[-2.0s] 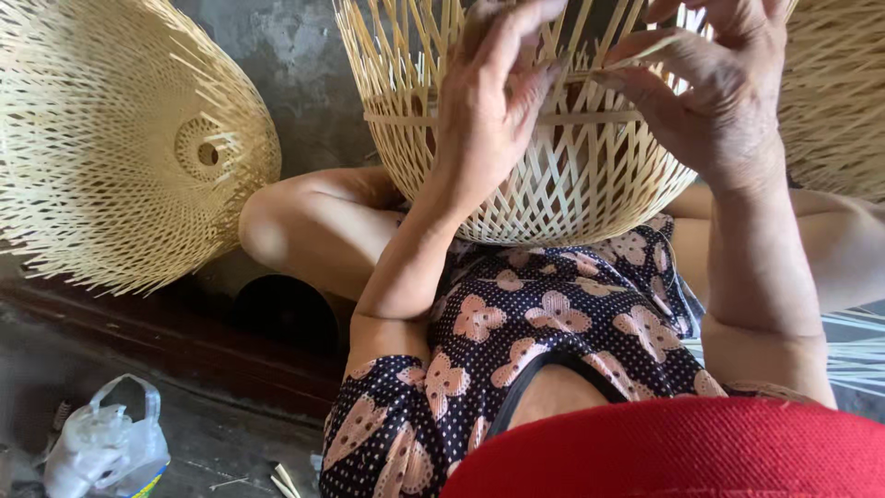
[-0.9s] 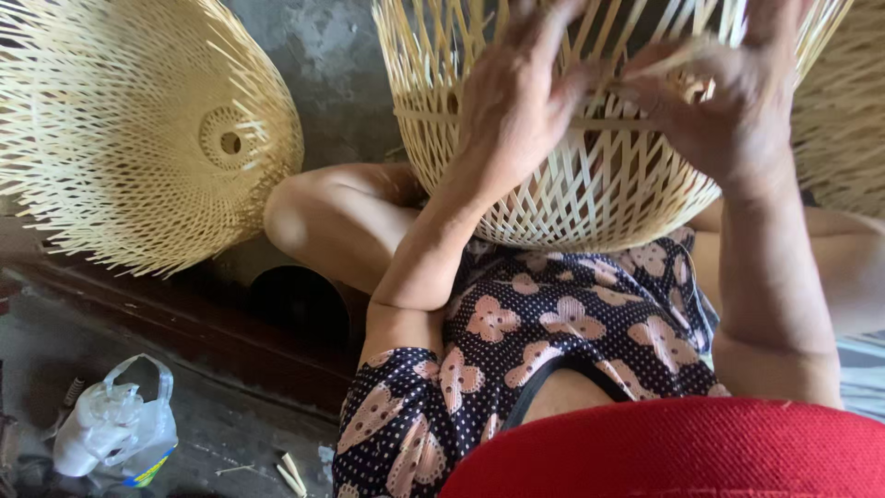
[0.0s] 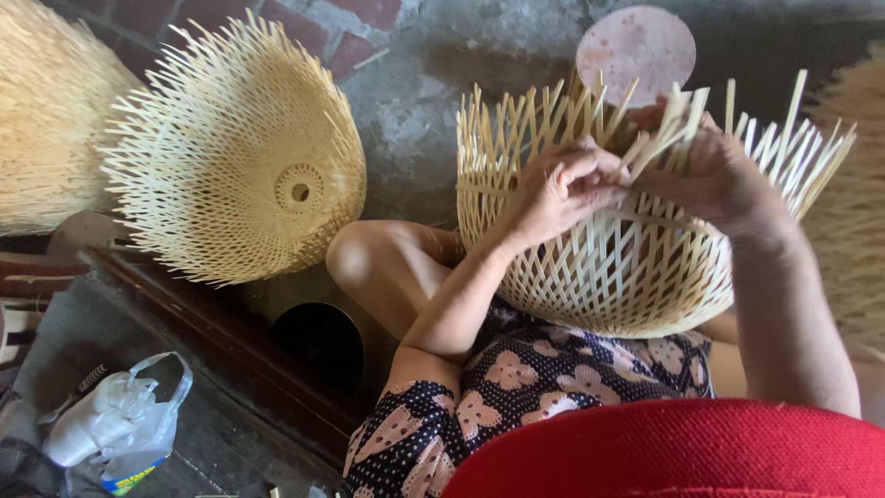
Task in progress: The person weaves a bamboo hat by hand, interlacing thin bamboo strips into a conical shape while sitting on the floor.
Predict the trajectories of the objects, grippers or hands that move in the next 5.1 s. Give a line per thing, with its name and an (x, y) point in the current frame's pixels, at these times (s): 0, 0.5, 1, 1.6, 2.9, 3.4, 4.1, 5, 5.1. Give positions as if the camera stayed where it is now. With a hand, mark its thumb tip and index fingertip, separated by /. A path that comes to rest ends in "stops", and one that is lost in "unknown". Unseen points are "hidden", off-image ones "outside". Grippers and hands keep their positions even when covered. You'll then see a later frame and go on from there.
left hand: (627, 189)/(622, 179) (619, 192)/(614, 185) (587, 167)/(588, 143) (477, 155)/(475, 145) (629, 194)/(624, 167) (627, 203)/(621, 192) (621, 191)/(632, 177) (612, 192)/(605, 179) (611, 195)/(606, 182)
right hand: (649, 166)/(639, 121) (619, 185)/(636, 144) (658, 201)/(700, 151) (828, 236)/(810, 218) (655, 196)/(674, 200) (642, 190)/(662, 198) (634, 182)/(650, 169) (615, 192)/(651, 124) (609, 210)/(605, 177)

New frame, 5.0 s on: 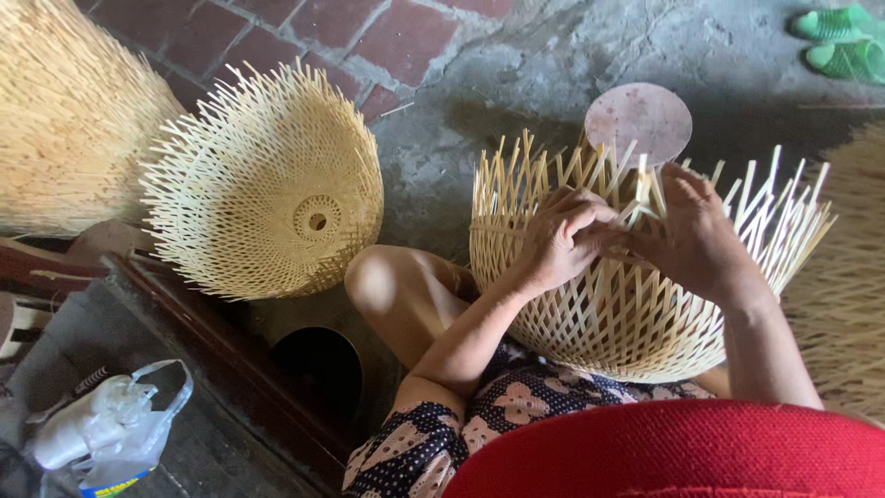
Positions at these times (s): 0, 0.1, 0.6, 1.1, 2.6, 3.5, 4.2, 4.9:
left hand: (618, 233)/(612, 221) (617, 235)/(613, 224) (614, 232)/(607, 225) (610, 215)/(615, 191) (477, 192)/(477, 192) (570, 217)/(571, 209) (632, 254)/(628, 211) (661, 247)/(652, 231)
right hand: (620, 234)/(655, 175) (614, 249)/(612, 219) (619, 232)/(662, 165) (625, 237)/(644, 198) (802, 290)/(828, 271) (819, 284)/(814, 281) (679, 259)/(686, 245) (676, 252)/(681, 244)

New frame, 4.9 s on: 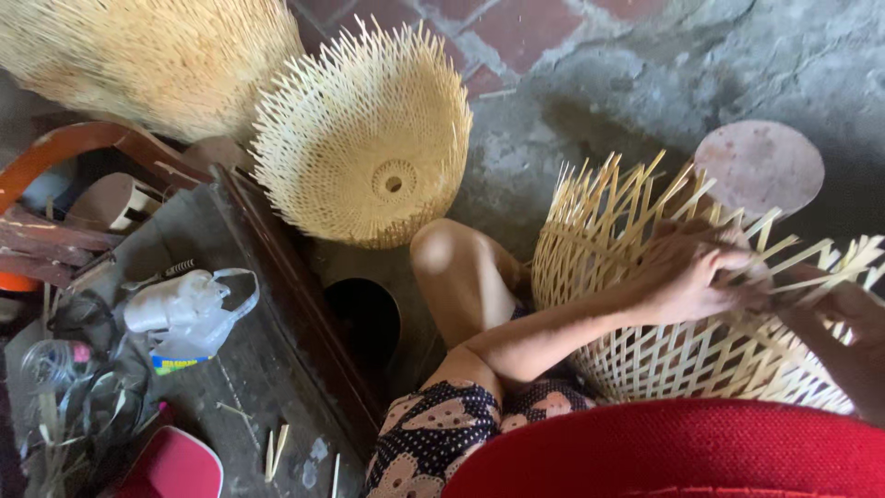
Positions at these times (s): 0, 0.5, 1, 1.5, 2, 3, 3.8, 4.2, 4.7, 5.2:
partly woven bamboo hat: (698, 304) (709, 297) (720, 289) (715, 291) (714, 301) (712, 308) (726, 317) stops
left hand: (758, 302)/(752, 284) (761, 298)/(755, 289) (747, 287)/(751, 281) (739, 306)/(742, 284) (735, 298)/(751, 264) (743, 279)/(764, 249) (728, 302)/(727, 284) (728, 307)/(726, 297) (732, 303)/(728, 290) (722, 299)/(718, 287)
right hand: (768, 314)/(775, 308) (773, 290)/(753, 292) (750, 293)/(779, 299) (723, 292)/(750, 294) (722, 301)/(766, 310) (735, 298)/(758, 295) (762, 302)/(780, 288) (722, 288)/(729, 275) (717, 308)/(735, 284) (734, 302)/(742, 271)

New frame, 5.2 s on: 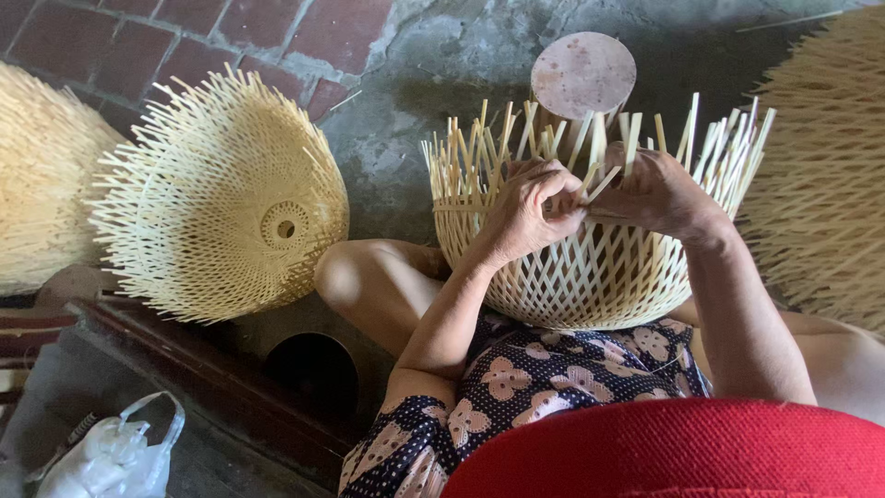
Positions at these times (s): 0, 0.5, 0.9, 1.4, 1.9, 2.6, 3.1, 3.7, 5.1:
left hand: (582, 209)/(572, 201) (577, 197)/(570, 188) (581, 201)/(577, 190) (567, 178)/(545, 151) (562, 189)/(552, 178) (585, 211)/(572, 187) (580, 214)/(572, 189) (583, 216)/(579, 207) (568, 201)/(561, 192)
right hand: (593, 207)/(590, 176) (590, 205)/(607, 180) (591, 198)/(589, 183) (593, 192)/(592, 169) (593, 193)/(598, 174) (580, 201)/(598, 176) (598, 189)/(596, 186) (594, 200)/(589, 186) (586, 205)/(586, 178)

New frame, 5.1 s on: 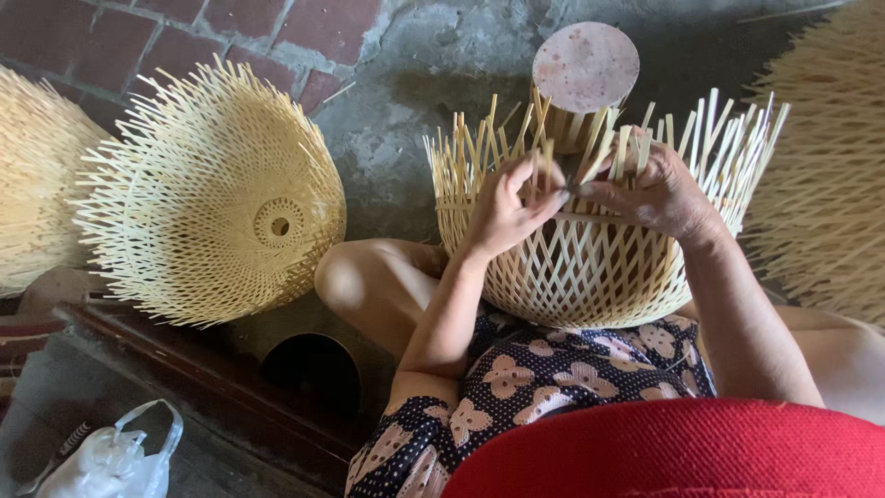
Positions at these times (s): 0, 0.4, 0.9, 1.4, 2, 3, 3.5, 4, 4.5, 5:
left hand: (567, 190)/(560, 180) (569, 199)/(565, 161) (573, 198)/(570, 152) (423, 137)/(411, 128) (431, 166)/(458, 167) (605, 219)/(592, 202) (609, 215)/(600, 206) (605, 215)/(607, 208) (589, 191)/(590, 184) (614, 186)/(601, 163)
right hand: (586, 194)/(586, 166) (575, 175)/(583, 139) (584, 171)/(594, 116) (693, 193)/(724, 147) (734, 212)/(709, 191) (622, 209)/(640, 201) (621, 209)/(632, 209) (603, 224)/(608, 188) (691, 231)/(726, 210) (628, 279)/(653, 244)

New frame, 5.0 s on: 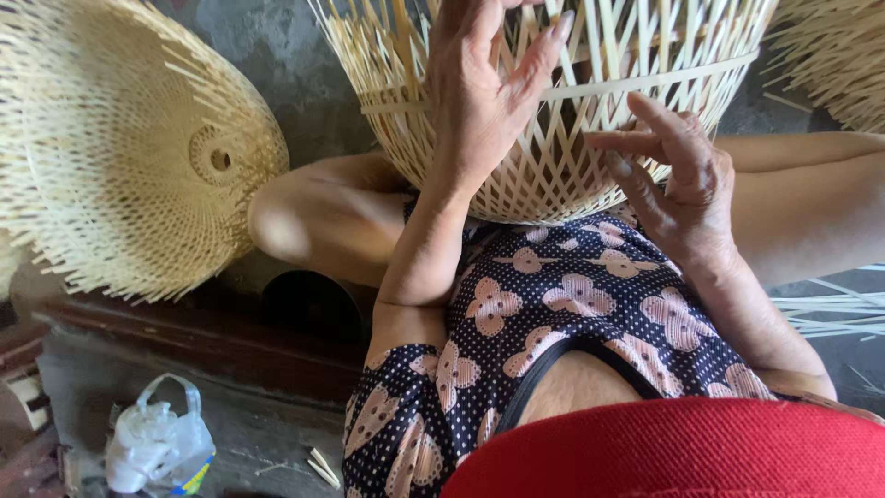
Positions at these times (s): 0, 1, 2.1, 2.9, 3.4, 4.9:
partly woven bamboo hat: (553, 97) (544, 88) (548, 80) (539, 80) (529, 93) (553, 86)
left hand: (563, 28)/outside (545, 24)/outside (512, 18)/outside (520, 27)/outside (500, 41)/(473, 21) (524, 156)/(486, 89)
right hand: (608, 157)/(633, 102) (562, 45)/(564, 4) (551, 42)/(572, 34) (545, 51)/(552, 27) (628, 70)/(635, 48) (559, 132)/(562, 129)

